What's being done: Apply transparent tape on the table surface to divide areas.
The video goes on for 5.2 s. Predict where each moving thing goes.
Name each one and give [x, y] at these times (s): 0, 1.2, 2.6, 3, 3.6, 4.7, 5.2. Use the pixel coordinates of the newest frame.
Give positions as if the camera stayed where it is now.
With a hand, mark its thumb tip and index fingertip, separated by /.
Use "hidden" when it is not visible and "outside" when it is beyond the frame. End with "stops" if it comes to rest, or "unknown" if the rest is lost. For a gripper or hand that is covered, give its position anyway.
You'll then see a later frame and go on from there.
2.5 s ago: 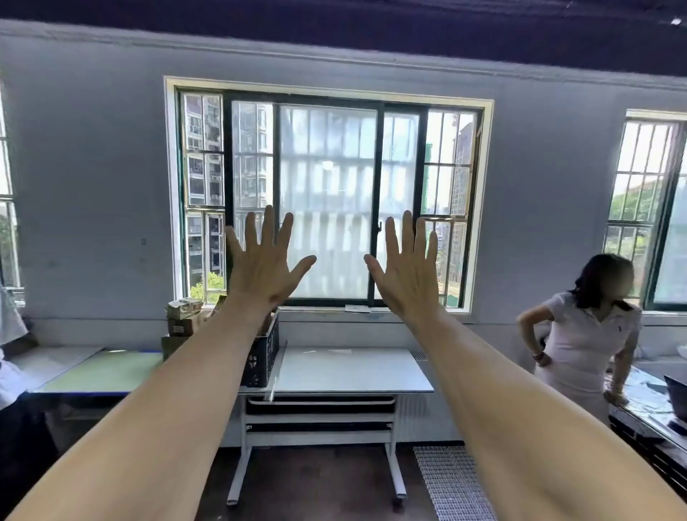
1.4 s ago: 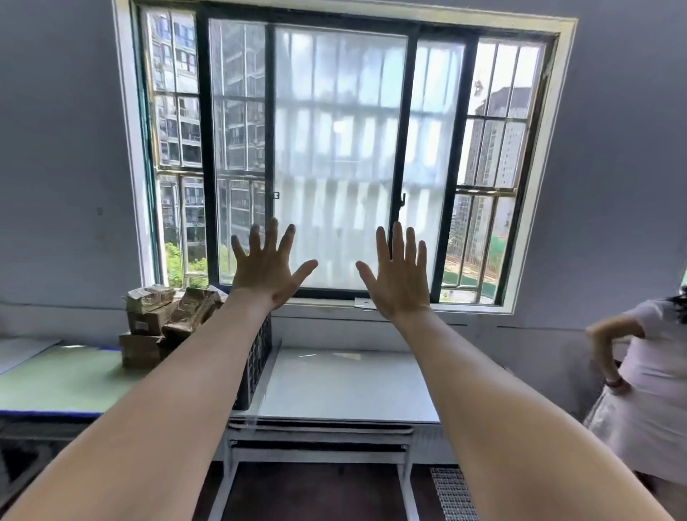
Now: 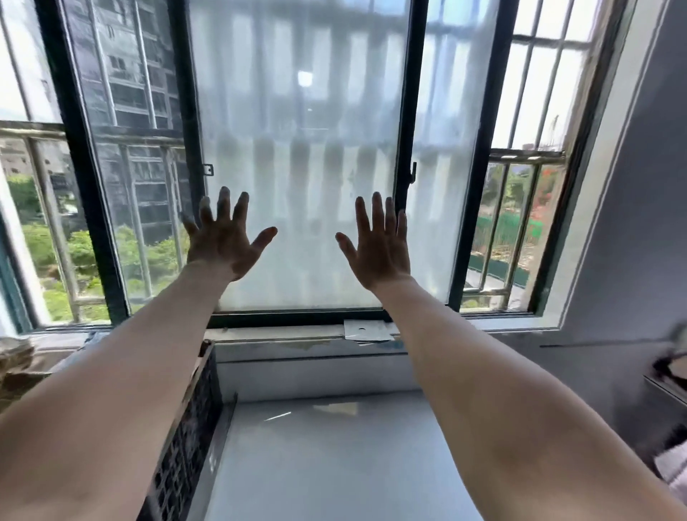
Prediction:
long clear plastic divider strip: hidden hidden hidden hidden [217, 448] [230, 449] [322, 442]
left hand: [273, 229]/[242, 194] [288, 308]/[270, 293] [253, 387]/[236, 377] [243, 397]/[226, 392] [211, 458]/[213, 464] [235, 437]/[237, 438] [326, 441]/[328, 446]
right hand: [343, 234]/[364, 200] [293, 309]/[307, 290] [257, 382]/[270, 364] [246, 393]/[258, 375] [235, 425]/[222, 425] [245, 404]/[245, 405] [331, 397]/[326, 400]

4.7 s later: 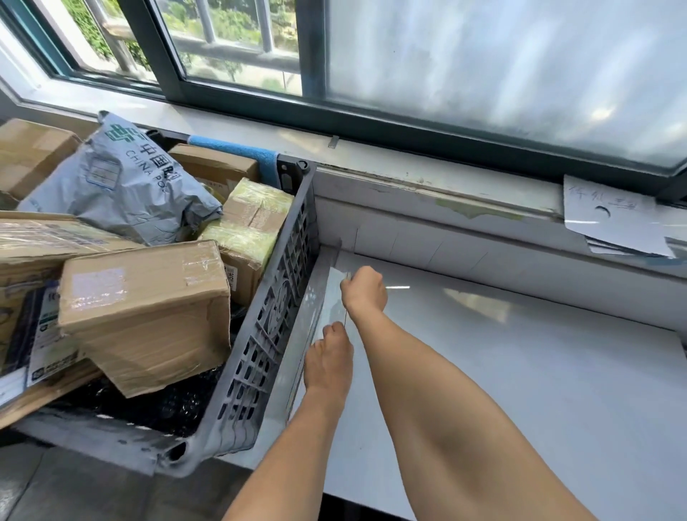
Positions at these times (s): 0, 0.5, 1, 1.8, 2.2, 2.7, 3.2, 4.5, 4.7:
long clear plastic divider strip: [327, 349] [485, 404] outside outside outside outside outside outside outside
left hand: [335, 338]/[338, 335] [479, 408]/[478, 409] [679, 509]/[675, 513] outside outside outside outside [576, 293]/[560, 298] [486, 275]/[471, 274]
right hand: [353, 284]/[353, 288] [497, 324]/[488, 327] [679, 390]/[678, 392] outside outside outside outside [619, 297]/[612, 293] [525, 282]/[522, 282]

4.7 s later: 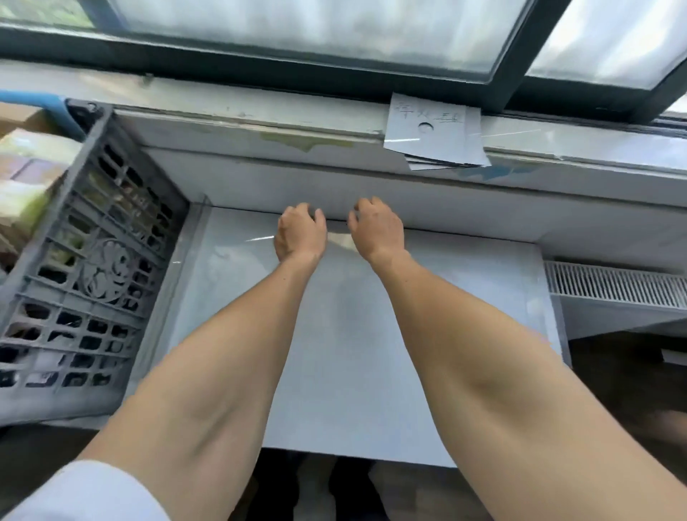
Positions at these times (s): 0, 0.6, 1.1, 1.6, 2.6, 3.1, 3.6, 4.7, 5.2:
short clear plastic divider strip: hidden [137, 296] [137, 297] [133, 290] [358, 290] [473, 308] [476, 308] [482, 313] [500, 314]
left hand: [313, 207]/[308, 210] [140, 324]/[142, 325] [155, 310]/[160, 319] [151, 302]/[156, 312] [361, 269]/[365, 279] [455, 276]/[457, 285] [457, 273]/[460, 280] [473, 274]/[476, 282] [490, 277]/[491, 285]
right hand: [355, 210]/[359, 210] [170, 277]/[165, 269] [168, 276]/[158, 277] [165, 262]/[175, 264] [376, 306]/[374, 307] [470, 324]/[470, 325] [473, 320]/[473, 321] [485, 320]/[483, 320] [492, 312]/[497, 319]

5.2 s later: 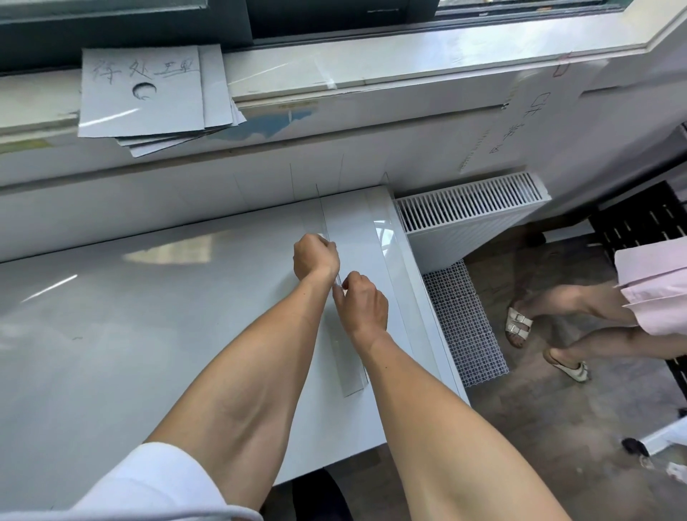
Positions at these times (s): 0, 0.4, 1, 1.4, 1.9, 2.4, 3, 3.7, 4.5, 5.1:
left hand: [328, 245]/[333, 253] [319, 250]/[326, 259] [319, 248]/[326, 250] [323, 248]/[329, 251] [326, 247]/[332, 251] [318, 250]/[327, 253] [317, 238]/[317, 253] [33, 269]/[45, 279] outside outside
right hand: [341, 283]/[351, 287] [416, 269]/[419, 257] [424, 273]/[419, 261] [425, 268]/[418, 256] [427, 266]/[418, 254] [427, 262]/[419, 253] [391, 240]/[392, 231] [110, 261]/[113, 252] outside outside

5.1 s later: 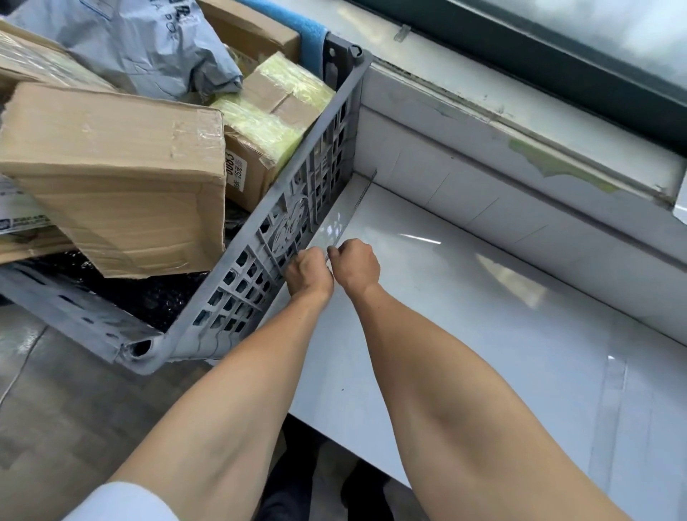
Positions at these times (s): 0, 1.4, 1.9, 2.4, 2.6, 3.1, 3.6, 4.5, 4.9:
short clear plastic divider strip: [609, 419] [609, 419] [611, 417] [597, 411] [595, 410] [596, 409] [597, 411] [609, 417] [613, 420]
short clear plastic divider strip: [322, 258] [523, 384] [510, 369] [521, 371] [521, 371] [517, 370] [520, 370] [539, 382] [539, 382]
left hand: [316, 262]/[327, 270] [545, 383]/[536, 381] [527, 375]/[520, 374] [536, 380]/[529, 378] [536, 381]/[529, 379] [530, 381]/[525, 379] [534, 380]/[528, 378] [552, 391]/[548, 387] [560, 392]/[548, 387]
right hand: [334, 248]/[341, 265] [603, 380]/[586, 397] [659, 414]/[659, 402] [655, 441]/[644, 425] [652, 439]/[641, 424] [650, 437]/[640, 423] [649, 435]/[642, 423] [663, 441]/[652, 425] [657, 426]/[664, 419]

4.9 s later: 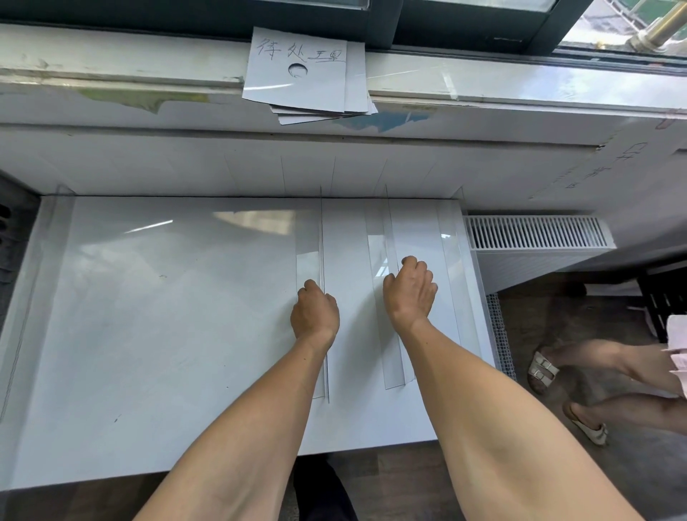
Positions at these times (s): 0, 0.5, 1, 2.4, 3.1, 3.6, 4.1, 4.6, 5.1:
long clear plastic divider strip: [26, 333] [26, 333] [26, 333] [85, 348] [205, 335] [198, 330] [183, 332] [177, 337] [171, 342]
left hand: [321, 294]/[315, 296] [270, 240]/[258, 245] [15, 262]/[14, 261] [71, 290]/[91, 288] [198, 320]/[205, 314] [195, 305]/[201, 304] [182, 305]/[189, 307] [165, 284]/[157, 299] [23, 307]/[31, 296]
right hand: [399, 276]/[405, 267] [334, 241]/[345, 229] [117, 240]/[131, 230] [96, 241]/[116, 272] [211, 277]/[221, 289] [201, 265]/[209, 278] [190, 266]/[197, 280] [188, 265]/[200, 272] [193, 268]/[201, 273]

